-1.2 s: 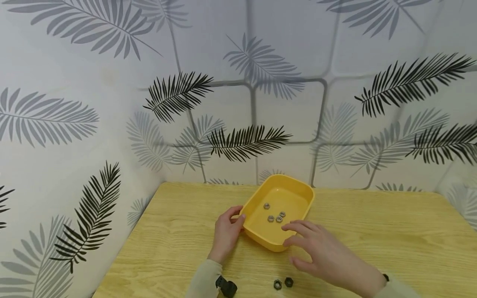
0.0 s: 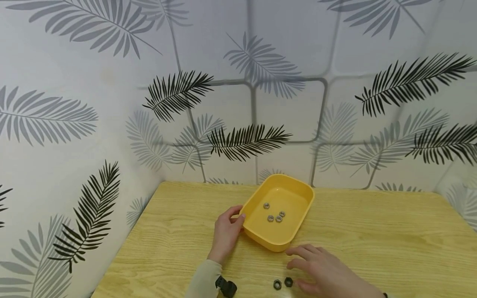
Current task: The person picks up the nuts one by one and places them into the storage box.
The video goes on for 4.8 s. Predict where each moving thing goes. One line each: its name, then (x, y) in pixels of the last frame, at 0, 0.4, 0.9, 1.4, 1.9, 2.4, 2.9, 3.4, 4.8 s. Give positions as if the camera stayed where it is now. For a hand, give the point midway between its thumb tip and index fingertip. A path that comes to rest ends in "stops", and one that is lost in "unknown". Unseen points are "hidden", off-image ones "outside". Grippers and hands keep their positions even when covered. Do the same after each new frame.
black hex nut: (288, 282) (288, 282) (288, 282) (288, 282) (289, 283) (290, 285) (292, 281) (294, 275) (300, 241)
right hand: (286, 266) (285, 267) (284, 276) (283, 275) (285, 276) (286, 277) (287, 274) (290, 266) (295, 237)

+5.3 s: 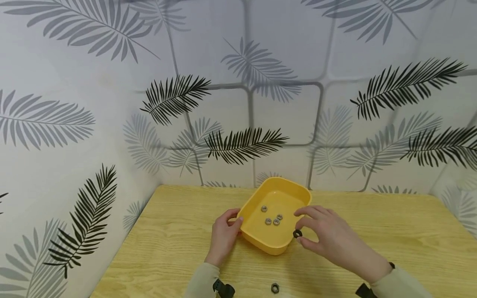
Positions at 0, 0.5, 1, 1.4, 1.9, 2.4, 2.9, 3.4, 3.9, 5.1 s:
black hex nut: (297, 234) (298, 225) (298, 218) (297, 213) (297, 210) (292, 207) (287, 206) (285, 207) (281, 207) (272, 214)
right hand: (294, 230) (294, 222) (294, 215) (293, 210) (293, 206) (288, 203) (284, 203) (283, 203) (279, 204) (276, 207)

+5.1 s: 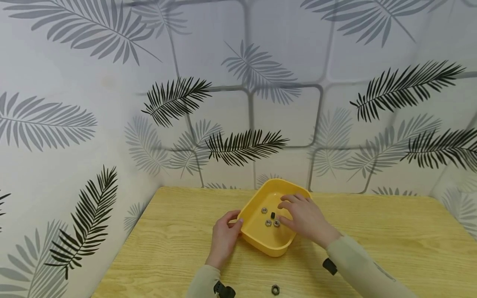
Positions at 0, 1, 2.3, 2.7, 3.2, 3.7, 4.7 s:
right hand: (276, 208) (279, 213) (278, 229) (279, 239) (276, 251) (273, 259) (271, 276)

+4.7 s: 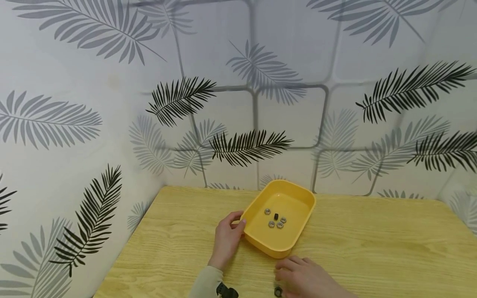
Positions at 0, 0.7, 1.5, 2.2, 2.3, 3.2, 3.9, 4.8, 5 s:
black hex nut: (278, 291) (278, 291) (281, 294) (287, 296) (288, 296) (290, 287) (292, 269) (295, 244) (295, 241)
right hand: (274, 278) (274, 284) (277, 285) (281, 289) (282, 289) (285, 278) (289, 263) (291, 239) (291, 235)

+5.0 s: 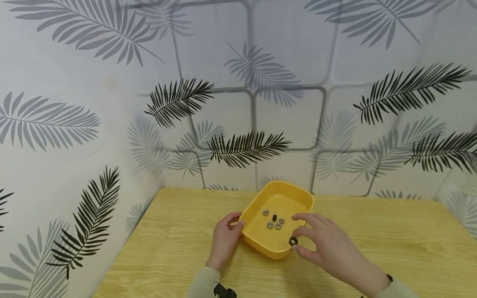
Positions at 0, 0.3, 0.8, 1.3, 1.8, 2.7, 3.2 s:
black hex nut: (293, 242) (293, 235) (291, 227) (287, 222) (282, 217) (273, 216) (271, 220)
right hand: (289, 236) (289, 231) (287, 224) (283, 217) (279, 214) (272, 211) (270, 215)

